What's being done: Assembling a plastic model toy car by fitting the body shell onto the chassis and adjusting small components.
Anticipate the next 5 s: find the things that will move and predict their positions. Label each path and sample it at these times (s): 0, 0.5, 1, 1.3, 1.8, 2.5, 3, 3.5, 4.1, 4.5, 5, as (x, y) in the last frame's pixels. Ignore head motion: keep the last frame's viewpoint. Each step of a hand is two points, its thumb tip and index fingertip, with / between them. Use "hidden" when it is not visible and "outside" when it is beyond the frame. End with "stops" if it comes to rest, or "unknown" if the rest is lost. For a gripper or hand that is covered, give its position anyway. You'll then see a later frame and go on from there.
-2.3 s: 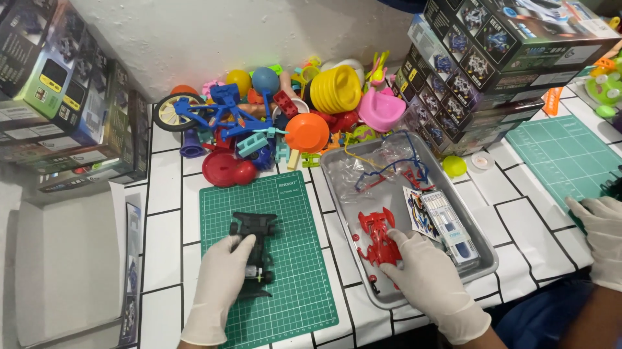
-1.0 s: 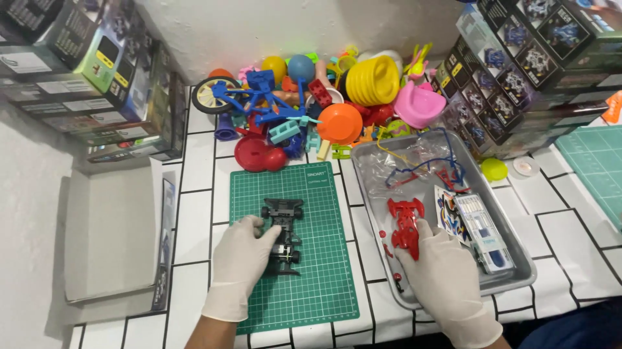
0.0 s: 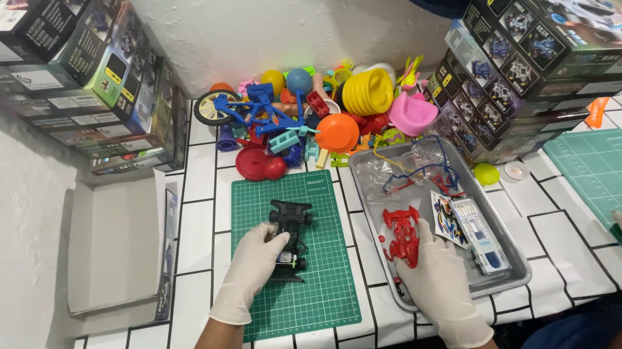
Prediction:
black toy car chassis: (288, 240) (290, 241) (320, 257) (317, 259) (321, 263) (326, 260) (327, 257) (328, 256) (328, 258) (328, 257) (322, 248)
red toy car body shell: (403, 238) (400, 233) (337, 268) (332, 276) (329, 268) (324, 265) (325, 261) (330, 260) (328, 261) (325, 261) (316, 245)
left hand: (285, 233)/(287, 235) (285, 233)/(300, 229) (316, 248)/(330, 230) (314, 245)/(332, 232) (321, 257)/(334, 232) (322, 256)/(333, 230) (322, 252)/(333, 225) (324, 253)/(335, 227) (324, 250)/(338, 225) (319, 249)/(339, 228) (327, 247)/(330, 211)
right hand: (398, 261)/(422, 220) (397, 262)/(419, 210) (356, 302)/(359, 248) (354, 306)/(357, 253) (351, 301)/(353, 247) (348, 301)/(354, 246) (347, 299)/(354, 245) (350, 294)/(359, 248) (345, 298)/(358, 248) (343, 297)/(358, 247) (337, 286)/(343, 227)

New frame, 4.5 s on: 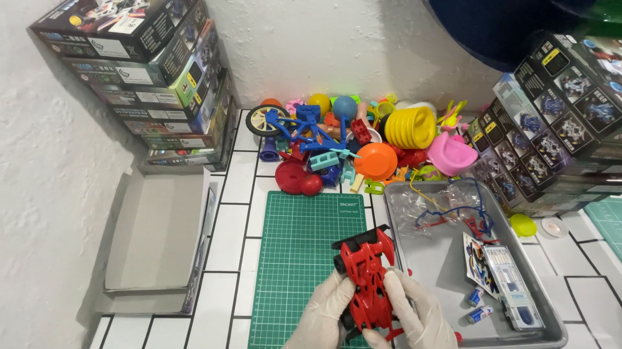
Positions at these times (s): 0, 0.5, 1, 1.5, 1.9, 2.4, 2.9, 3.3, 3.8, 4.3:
black toy car chassis: (363, 282) (359, 272) (361, 260) (358, 261) (357, 260) (359, 260) (370, 267) (376, 270) (372, 265) (381, 268)
red toy car body shell: (370, 285) (368, 264) (366, 252) (362, 250) (359, 248) (360, 249) (370, 249) (377, 255) (374, 261) (383, 263)
left hand: (355, 273)/(374, 255) (364, 272)/(368, 238) (353, 243)/(356, 225) (356, 241)/(369, 227) (373, 255)/(373, 229) (367, 257)/(374, 230) (366, 253)/(377, 247) (378, 275)/(384, 236) (384, 292)/(382, 247) (382, 300)/(393, 252)
right hand: (368, 327)/(392, 277) (368, 314)/(379, 255) (396, 298)/(377, 268) (395, 292)/(374, 271) (391, 287)/(374, 269) (391, 290)/(371, 269) (414, 340)/(418, 259) (452, 331)/(437, 260) (393, 296)/(384, 260) (402, 298)/(392, 251)

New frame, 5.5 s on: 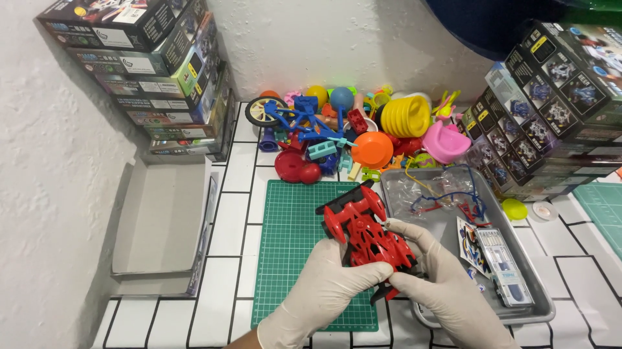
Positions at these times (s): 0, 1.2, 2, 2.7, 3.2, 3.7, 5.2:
black toy car chassis: (369, 242) (369, 237) (361, 235) (367, 226) (338, 245) (352, 258) (366, 255)
red toy car body shell: (369, 238) (370, 234) (354, 223) (360, 215) (333, 235) (346, 250) (357, 246)
left hand: (391, 264)/(390, 237) (394, 260)/(393, 236) (361, 225)/(371, 216) (367, 220)/(379, 211) (337, 239)/(343, 233) (355, 253)/(355, 249) (364, 245)/(374, 239)
right hand: (387, 276)/(383, 223) (421, 264)/(405, 219) (481, 268)/(483, 297) (439, 284)/(432, 249) (466, 300)/(457, 294) (428, 307)/(423, 302) (396, 277)/(395, 268)

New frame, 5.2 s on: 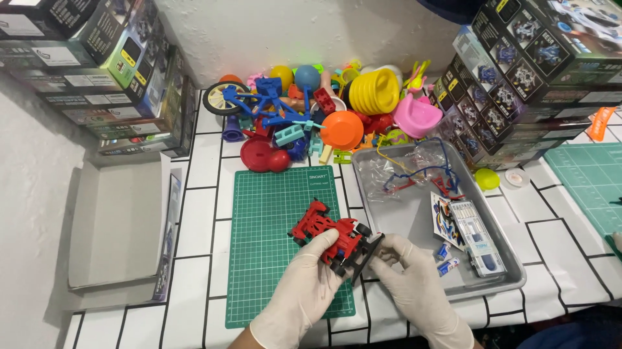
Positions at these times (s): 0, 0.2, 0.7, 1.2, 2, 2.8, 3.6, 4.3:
black toy car chassis: (336, 241) (327, 242) (327, 242) (329, 247) (343, 263) (341, 262) (341, 257) (337, 254)
red toy car body shell: (328, 233) (319, 234) (318, 235) (320, 239) (337, 251) (337, 248) (338, 245) (333, 241)
left hand: (333, 232)/(345, 224) (326, 233)/(338, 226) (324, 234)/(338, 228) (327, 235)/(339, 229) (344, 243)/(356, 244) (346, 243)/(355, 244) (346, 239)/(358, 240) (346, 235)/(357, 233)
right hand: (369, 259)/(368, 250) (370, 257)/(367, 251) (364, 267)/(359, 257) (365, 270)/(362, 260) (380, 281)/(379, 277) (375, 278)/(366, 264) (378, 272)/(370, 262) (372, 275)/(364, 253)

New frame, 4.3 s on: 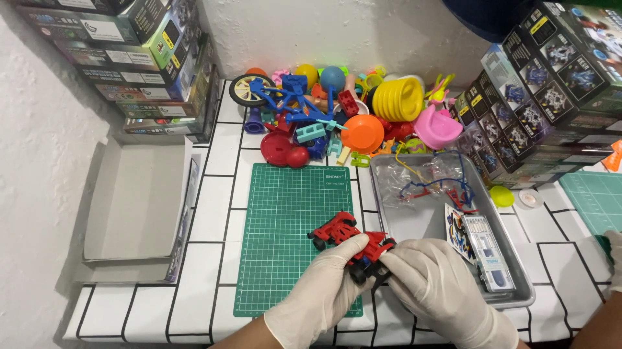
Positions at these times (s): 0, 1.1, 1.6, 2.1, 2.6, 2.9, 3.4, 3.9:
black toy car chassis: (354, 253) (351, 245) (353, 244) (351, 245) (351, 245) (353, 248) (349, 243) (351, 239)
red toy car body shell: (351, 239) (345, 233) (347, 231) (346, 233) (347, 232) (349, 234) (346, 232) (346, 228)
right hand: (389, 276)/(385, 254) (396, 264)/(387, 247) (397, 266)/(393, 246) (395, 274)/(390, 248) (387, 268)/(390, 250) (393, 268)/(392, 256) (394, 256)/(390, 253) (390, 268)/(390, 246)

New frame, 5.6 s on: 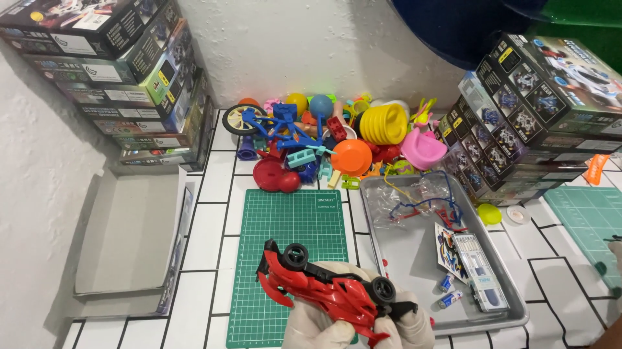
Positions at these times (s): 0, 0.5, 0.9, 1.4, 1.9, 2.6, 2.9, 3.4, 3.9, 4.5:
black toy car chassis: (333, 281) (316, 263) (301, 282) (306, 305) (312, 263) (322, 259) (324, 261) (318, 253) (314, 251) (311, 257)
red toy car body shell: (323, 295) (305, 267) (294, 300) (299, 327) (307, 280) (313, 247) (317, 249) (311, 245) stops
left hand: (354, 318)/(353, 271) (320, 282)/(322, 248) (325, 322)/(316, 272) (338, 344)/(319, 298) (342, 299)/(320, 250) (318, 249)/(333, 233) (325, 251)/(345, 240) (326, 251)/(342, 234) (317, 242)/(337, 230) (322, 246)/(332, 243)

